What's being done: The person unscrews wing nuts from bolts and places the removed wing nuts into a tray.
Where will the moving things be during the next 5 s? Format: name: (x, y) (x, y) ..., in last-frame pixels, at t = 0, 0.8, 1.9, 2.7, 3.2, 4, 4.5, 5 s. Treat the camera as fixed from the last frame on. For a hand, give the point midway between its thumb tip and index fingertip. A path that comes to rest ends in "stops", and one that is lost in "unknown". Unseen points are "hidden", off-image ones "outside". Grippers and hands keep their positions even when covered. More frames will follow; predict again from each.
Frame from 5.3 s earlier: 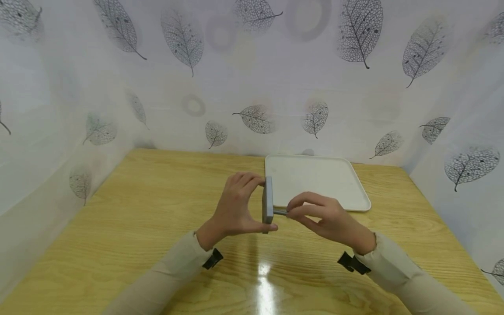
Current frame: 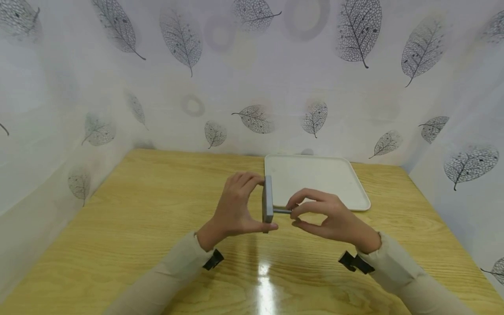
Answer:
small metal wing nut: (295, 212) (293, 211) (295, 214) (293, 212) (293, 210) (314, 186) (338, 182) (348, 184)
right hand: (293, 222) (292, 216) (290, 224) (291, 219) (294, 215) (313, 190) (336, 183) (345, 184)

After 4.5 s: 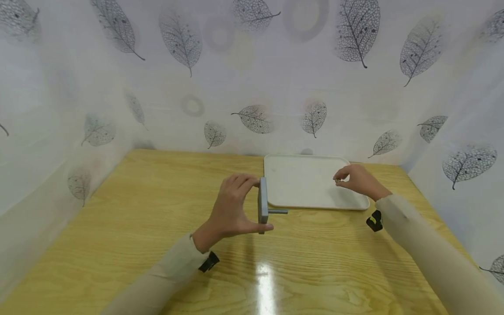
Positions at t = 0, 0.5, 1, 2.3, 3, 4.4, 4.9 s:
small metal wing nut: (338, 181) (347, 183) stops
right hand: (336, 183) (345, 184) (345, 186) (334, 179) (271, 211) (264, 208) (265, 208)

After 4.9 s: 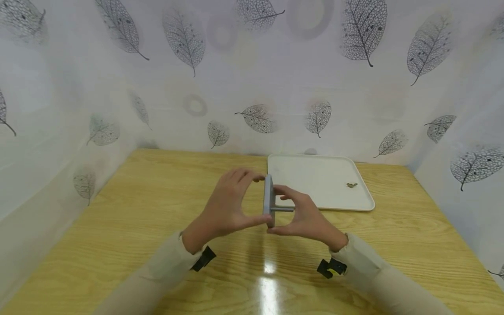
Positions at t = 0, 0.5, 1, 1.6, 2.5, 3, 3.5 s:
gray square plate with bolt: (269, 199) (270, 199) (264, 195) (244, 187) (226, 171) stops
left hand: (268, 200) (264, 209) (253, 203) (233, 196) (216, 179) (214, 178) unknown
right hand: (268, 209) (272, 206) (270, 201) (251, 189) (233, 178) stops

